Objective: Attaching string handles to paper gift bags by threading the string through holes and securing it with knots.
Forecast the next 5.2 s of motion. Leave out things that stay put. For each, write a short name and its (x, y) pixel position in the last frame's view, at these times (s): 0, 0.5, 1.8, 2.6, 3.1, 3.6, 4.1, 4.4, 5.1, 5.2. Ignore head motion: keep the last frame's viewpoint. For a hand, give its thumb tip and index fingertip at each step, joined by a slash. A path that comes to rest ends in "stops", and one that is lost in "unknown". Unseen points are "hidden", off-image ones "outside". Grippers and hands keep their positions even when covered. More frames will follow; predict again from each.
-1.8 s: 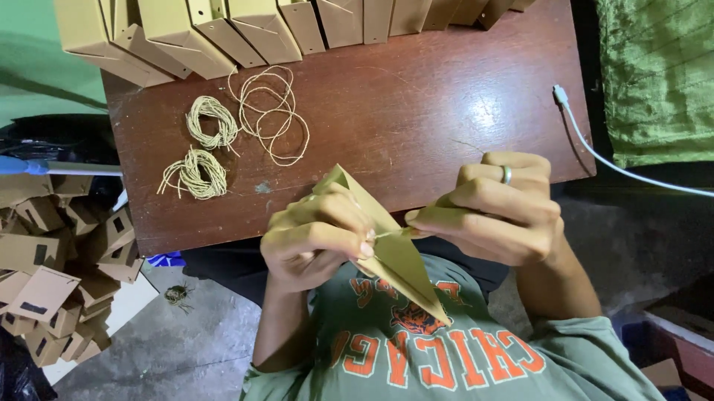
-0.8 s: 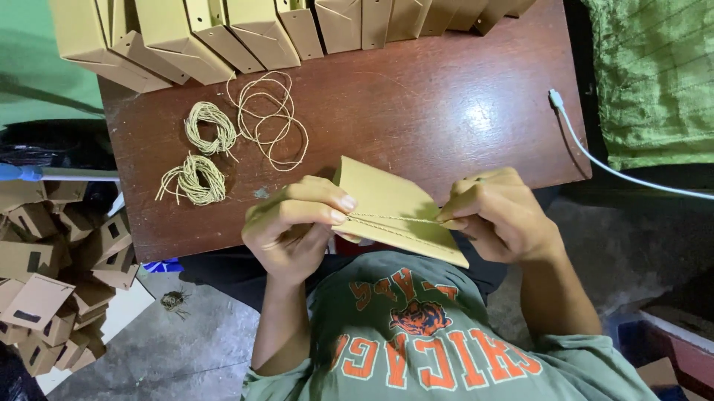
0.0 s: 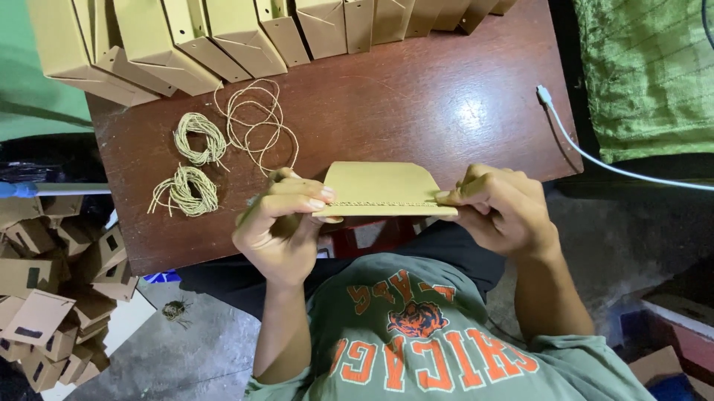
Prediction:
kraft paper gift bag with window: (382, 188) (421, 174) (412, 130) (411, 132) (408, 139) (400, 134) stops
twisted paper string handle: (383, 204) (421, 200) (354, 202) (374, 195) (390, 205) (399, 203) (400, 203) (399, 202) stops
left hand: (336, 206)/(322, 211) (374, 224)/(355, 247) (370, 220)/(357, 221) (366, 196)/(367, 194) (381, 202)/(375, 205) (390, 202)/(383, 203) (391, 203)/(385, 206) (387, 201)/(384, 204) stops
right hand: (440, 205)/(444, 198) (473, 174)/(503, 191) (357, 195)/(369, 195) (380, 184)/(391, 191) (405, 196)/(408, 197) (416, 189)/(413, 196) (419, 189)/(416, 194) (417, 188)/(416, 192) (405, 196)/(403, 201) (403, 197)/(401, 201)

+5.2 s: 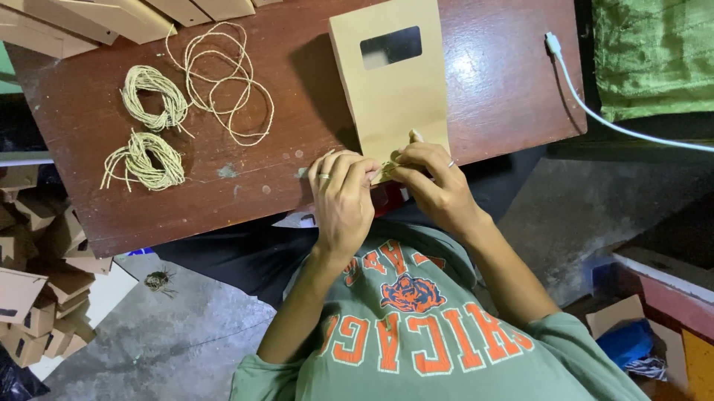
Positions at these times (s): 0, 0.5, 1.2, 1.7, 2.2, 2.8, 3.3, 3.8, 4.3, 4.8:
right hand: (398, 164)/(395, 169) (410, 156)/(412, 161) (400, 165)/(392, 162) (407, 152)/(417, 157) (391, 182)/(396, 185) (409, 144)/(414, 147) (411, 143)/(414, 145) (397, 154)/(402, 157) (390, 158)/(392, 164) (391, 157)/(394, 165)

